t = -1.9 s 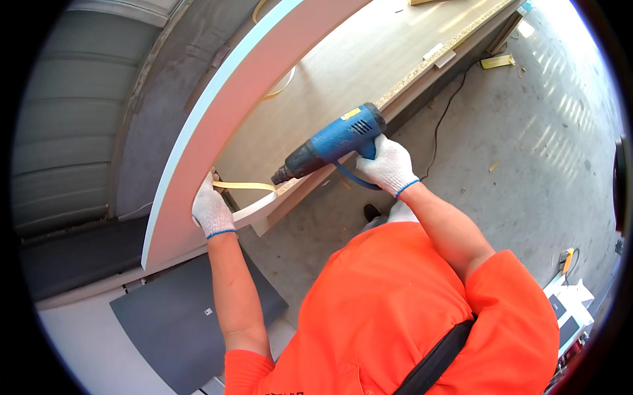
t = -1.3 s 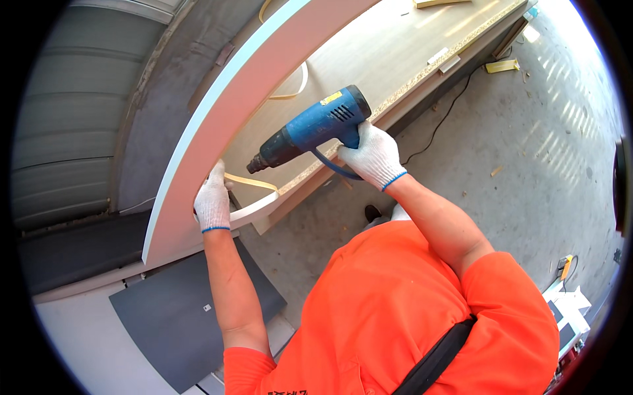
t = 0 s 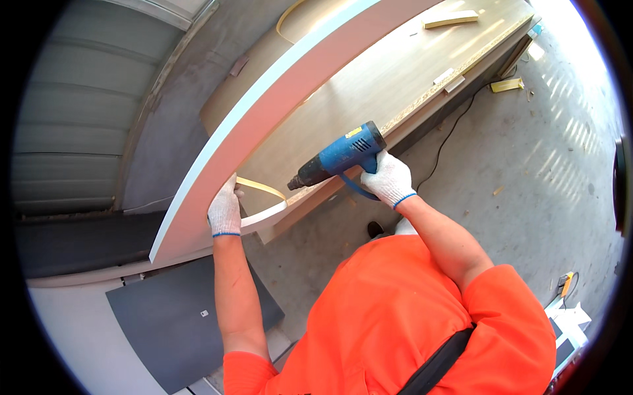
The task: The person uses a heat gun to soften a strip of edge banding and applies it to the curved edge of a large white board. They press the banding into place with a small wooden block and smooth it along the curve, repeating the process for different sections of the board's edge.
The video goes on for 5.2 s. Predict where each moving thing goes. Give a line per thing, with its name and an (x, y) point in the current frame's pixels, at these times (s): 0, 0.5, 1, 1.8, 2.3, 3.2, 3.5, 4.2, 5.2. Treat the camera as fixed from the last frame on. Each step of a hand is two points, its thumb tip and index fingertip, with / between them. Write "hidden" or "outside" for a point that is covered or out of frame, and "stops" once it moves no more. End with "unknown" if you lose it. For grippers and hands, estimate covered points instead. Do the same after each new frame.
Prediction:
blue heat gun: (344, 154) (357, 180) (351, 188) (325, 156) (330, 158) (349, 187) (347, 182) (356, 171) (329, 145)
white edge banding strip: (257, 186) (258, 188) (258, 188) (259, 187) (257, 186) (258, 186) (258, 189) (288, 106) (252, 184)
left hand: (229, 169)/(230, 166) (229, 169)/(229, 166) (229, 168)/(231, 165) (230, 169)/(230, 165) (229, 169)/(230, 164) (226, 165)/(226, 160) (226, 165)/(228, 161) (279, 134)/(266, 127) (218, 172)/(218, 166)
right hand: (367, 173)/(373, 159) (369, 205)/(380, 193) (364, 213)/(374, 203) (347, 183)/(357, 169) (352, 185)/(362, 170) (362, 212)/(373, 203) (361, 208)/(369, 201) (368, 200)/(378, 191) (354, 173)/(362, 159)

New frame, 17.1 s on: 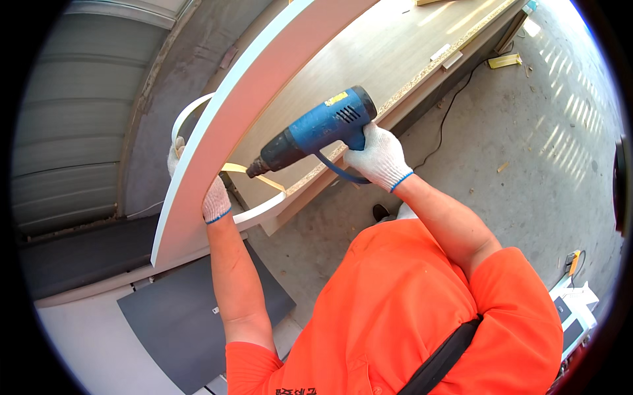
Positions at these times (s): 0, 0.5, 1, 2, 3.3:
blue heat gun: (318, 127) (325, 133) (342, 156) (328, 133) (319, 123)
right hand: (352, 151)/(359, 138) (355, 156)/(363, 140) (366, 175)/(374, 163) (354, 160)/(363, 148) (353, 147)/(363, 133)

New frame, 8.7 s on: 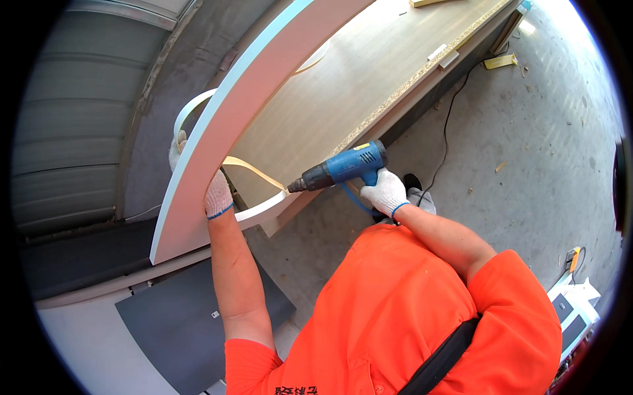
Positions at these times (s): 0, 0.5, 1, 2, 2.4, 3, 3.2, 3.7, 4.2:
blue heat gun: (346, 166) (346, 171) (341, 134) (344, 41) stops
white edge banding strip: hidden hidden (244, 160) (302, 76) (290, 63) (337, 138) (336, 138) (331, 142) (339, 138)
right hand: (366, 190)/(377, 180) (362, 197)/(373, 187) (363, 156)/(371, 152) (331, 130)/(321, 122) (334, 92)/(335, 88) (374, 80)/(361, 70) (372, 81)/(361, 73) (358, 93)/(349, 86) (354, 97)/(349, 93)

